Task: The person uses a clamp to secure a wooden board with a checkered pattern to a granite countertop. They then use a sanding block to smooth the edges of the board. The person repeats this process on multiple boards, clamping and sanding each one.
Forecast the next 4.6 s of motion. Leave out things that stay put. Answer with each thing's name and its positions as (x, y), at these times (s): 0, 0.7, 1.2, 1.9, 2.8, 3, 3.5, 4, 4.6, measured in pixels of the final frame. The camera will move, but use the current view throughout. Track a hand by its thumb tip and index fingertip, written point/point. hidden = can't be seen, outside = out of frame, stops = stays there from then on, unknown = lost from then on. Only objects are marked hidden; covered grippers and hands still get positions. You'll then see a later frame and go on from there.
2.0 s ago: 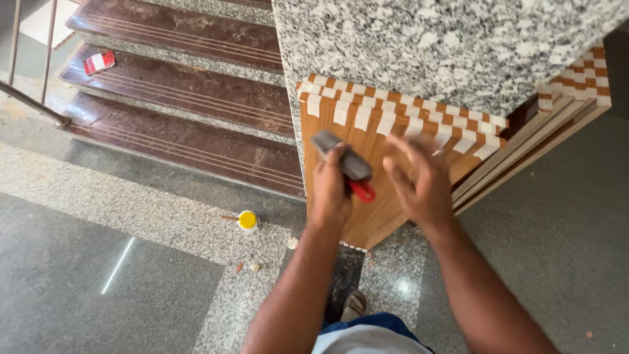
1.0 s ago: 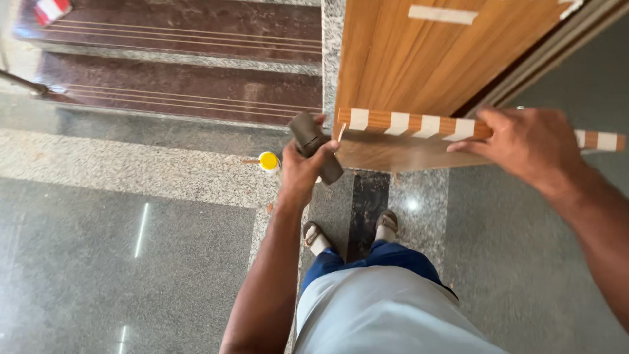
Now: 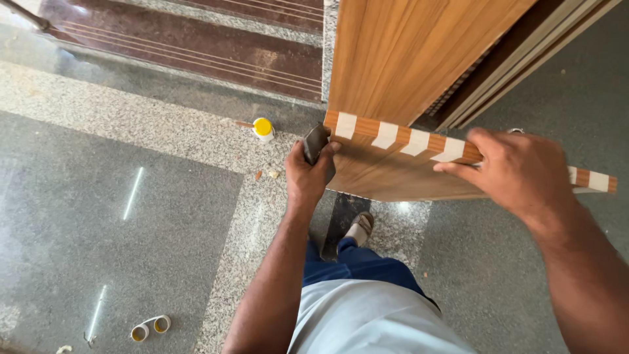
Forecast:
grey sanding block with red handle: (317, 148) (333, 124) (321, 113) (320, 102) (309, 139) (320, 98) stops
left hand: (338, 144)/(331, 140) (323, 106)/(334, 120) (313, 100)/(322, 86) (304, 100)/(312, 101) (305, 112)/(312, 107) (311, 96)/(316, 100) (310, 87)/(315, 85) (315, 89)/(322, 90) (309, 86)/(317, 85)
right hand: (442, 172)/(472, 142) (352, 129)/(371, 82) (339, 132)/(360, 95) (327, 133)/(351, 113) (330, 131)/(352, 110) (330, 135)/(351, 105) (322, 134)/(346, 112) (329, 133)/(343, 112) (329, 134)/(347, 115)

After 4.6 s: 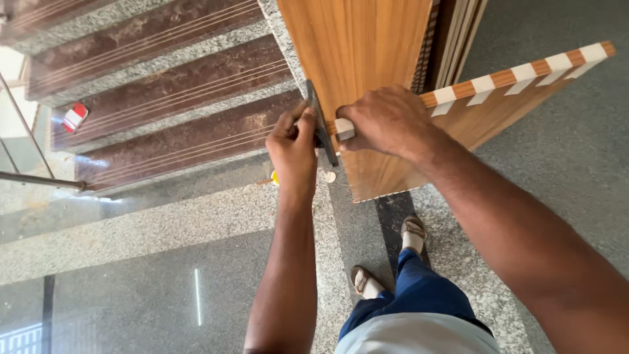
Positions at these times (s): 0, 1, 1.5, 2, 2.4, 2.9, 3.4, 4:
grey sanding block with red handle: (320, 124) (329, 162) (333, 170) (327, 145) (328, 154) (337, 174) (327, 153) (332, 166)
left hand: (304, 119)/(310, 113) (311, 141)/(317, 139) (318, 149)/(321, 144) (318, 146)/(320, 141) (317, 134)/(321, 133) (315, 151)/(320, 150) (314, 147)/(317, 143) (315, 148)/(320, 149)

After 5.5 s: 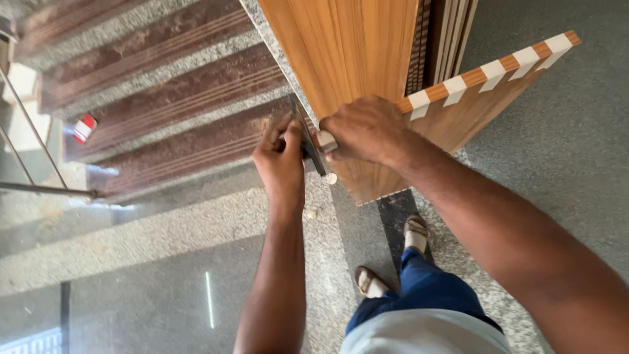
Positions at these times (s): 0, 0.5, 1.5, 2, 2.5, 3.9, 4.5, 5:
grey sanding block with red handle: (307, 138) (310, 160) (315, 163) (298, 143) (319, 167) (312, 142) (340, 192) (348, 194)
left hand: (292, 136)/(295, 135) (299, 140)/(307, 142) (298, 157)/(302, 150) (287, 129)/(289, 122) (303, 157)/(307, 152) (298, 134)/(300, 124) (326, 180)/(324, 171) (335, 185)/(335, 177)
right hand: (326, 158)/(340, 137) (323, 165)/(342, 139) (327, 167)/(340, 140) (326, 160)/(338, 144) (322, 156)/(343, 139) (337, 148)/(340, 134) (327, 104)/(339, 112) (334, 99)/(349, 104)

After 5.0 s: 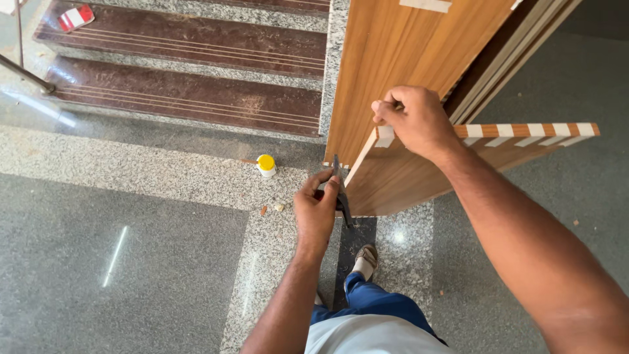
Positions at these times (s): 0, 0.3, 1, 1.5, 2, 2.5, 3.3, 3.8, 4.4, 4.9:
grey sanding block with red handle: (341, 193) (345, 194) (349, 165) (353, 155) (346, 143) (345, 132) (324, 172) (328, 187) (390, 92) (473, 81)
wooden board with white-taped edge: (447, 162) (443, 161) (439, 160) (454, 155) (448, 158) (451, 155) (452, 161) (444, 170) (438, 170) (418, 173)
left hand: (335, 180)/(336, 174) (340, 182)/(339, 174) (343, 156)/(343, 143) (344, 139)/(348, 133) (340, 126)/(344, 124) (341, 111)/(344, 113) (317, 154)/(320, 149) (330, 174)/(321, 163) (379, 78)/(374, 61) (396, 113)/(383, 97)
right hand: (372, 104)/(380, 115) (380, 148)/(367, 124) (377, 150)/(371, 120) (362, 154)/(376, 130) (353, 151)/(374, 136) (353, 155)/(375, 137) (359, 147)/(357, 126) (358, 142)/(357, 122) (449, 64)/(394, 59) (495, 57)/(458, 65)

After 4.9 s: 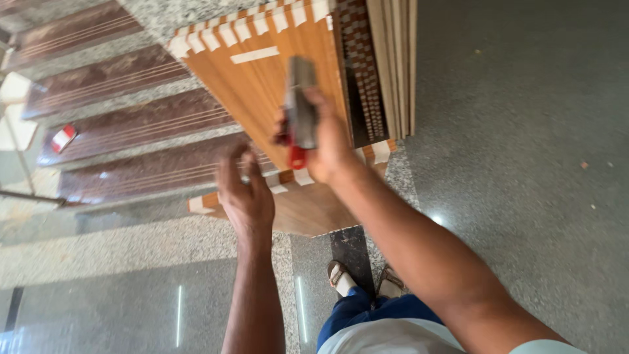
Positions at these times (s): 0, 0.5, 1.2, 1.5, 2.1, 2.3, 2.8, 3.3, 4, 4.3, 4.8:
grey sanding block with red handle: (301, 108) (437, 157) (405, 156) (410, 163) (409, 169) (407, 160) (407, 166) (402, 150) (397, 137) (395, 145) (402, 146)
wooden board with white-taped edge: (300, 199) (297, 189) (305, 189) (302, 182) (300, 180) (305, 184) (305, 191) (303, 185) stops
left hand: (252, 154)/(244, 141) (384, 160)/(375, 138) (386, 153)/(374, 140) (389, 154)/(379, 137) (389, 154)/(383, 133) (388, 158)/(385, 134) (385, 153)/(376, 132) (387, 155)/(381, 134) (384, 156)/(378, 136) (379, 151)/(371, 134) (388, 153)/(371, 142)
right hand: (307, 83)/(283, 98) (465, 118)/(423, 131) (411, 133)/(401, 147) (412, 126)/(405, 144) (407, 130)/(407, 143) (411, 131)/(410, 149) (409, 139)/(405, 154) (406, 123)/(404, 140) (403, 125)/(400, 144) (403, 127)/(400, 143) (409, 130)/(405, 146)

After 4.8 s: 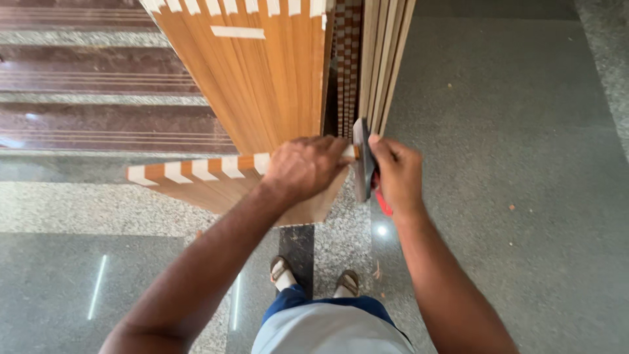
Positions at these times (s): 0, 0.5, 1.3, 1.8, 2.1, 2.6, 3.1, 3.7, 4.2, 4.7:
grey sanding block with red handle: (366, 162) (370, 162) (368, 170) (366, 155) (364, 164) (369, 163) (368, 153) (373, 180) (369, 168) (367, 162)
left hand: (352, 166)/(337, 152) (358, 168)/(345, 153) (355, 170)/(347, 148) (353, 165)/(339, 149) (351, 163)/(343, 141) (356, 165)/(348, 139) (354, 169)/(344, 147) (357, 159)/(341, 142) (355, 157)/(335, 148) (357, 169)/(341, 152)
right hand: (375, 148)/(369, 162) (380, 146)/(373, 159) (377, 144)/(369, 156) (374, 139)/(368, 154) (376, 139)/(367, 149) (379, 142)/(371, 153) (376, 140)/(372, 155) (376, 147)/(370, 155) (376, 144)/(372, 153) (376, 140)/(369, 149)

